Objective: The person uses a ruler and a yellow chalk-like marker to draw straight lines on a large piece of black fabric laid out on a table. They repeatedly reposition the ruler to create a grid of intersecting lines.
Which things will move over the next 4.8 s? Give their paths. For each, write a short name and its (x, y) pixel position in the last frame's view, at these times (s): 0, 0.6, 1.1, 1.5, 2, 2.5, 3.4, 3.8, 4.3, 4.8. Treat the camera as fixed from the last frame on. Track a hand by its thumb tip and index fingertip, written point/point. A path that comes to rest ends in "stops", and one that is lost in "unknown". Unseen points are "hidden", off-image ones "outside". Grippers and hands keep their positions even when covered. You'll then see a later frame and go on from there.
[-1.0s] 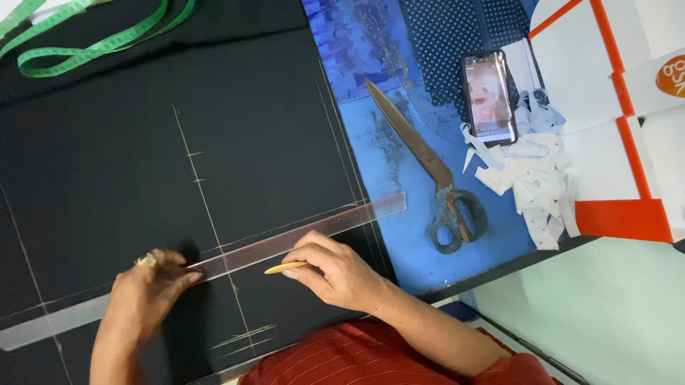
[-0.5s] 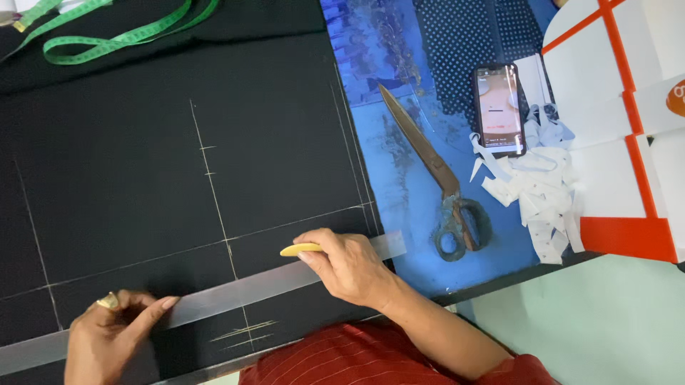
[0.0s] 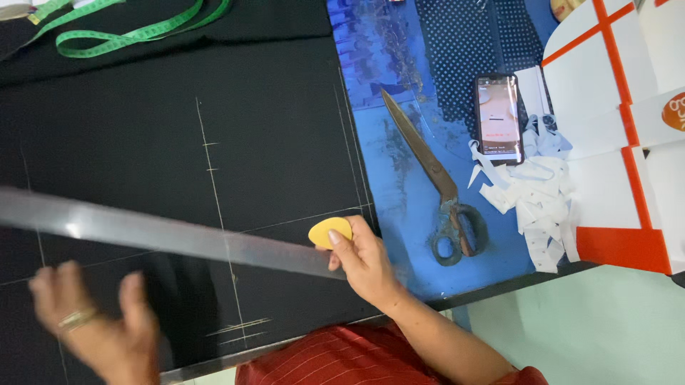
long clear plastic ruler: (150, 233) (125, 222) (122, 246) (137, 293) (120, 265) (136, 324) outside (81, 342) (17, 345) (147, 198)
yellow tailor's chalk: (330, 232) (297, 251) (292, 261) (262, 277) (247, 291) (363, 231) (394, 152) (391, 115) (276, 136) (232, 139)
large tailor's scissors: (443, 184) (443, 184) (443, 184) (443, 184) (443, 184) (443, 184) (421, 126) (412, 107) stops
left hand: (139, 277)/(76, 266) (338, 309)/(325, 280) (182, 286)/(190, 296) (146, 307)/(118, 294) (143, 269)/(133, 270) (109, 321)/(97, 331) outside/(43, 383) (122, 371)/(92, 355) outside (115, 200)/(115, 208)
right hand: (333, 235)/(329, 232) (302, 253)/(297, 253) (295, 264)/(292, 263) (265, 282)/(267, 277) (247, 297)/(251, 289) (365, 237)/(365, 223) (398, 155)/(401, 134) (390, 116)/(401, 103) (283, 136)/(287, 136) (238, 140)/(231, 126)

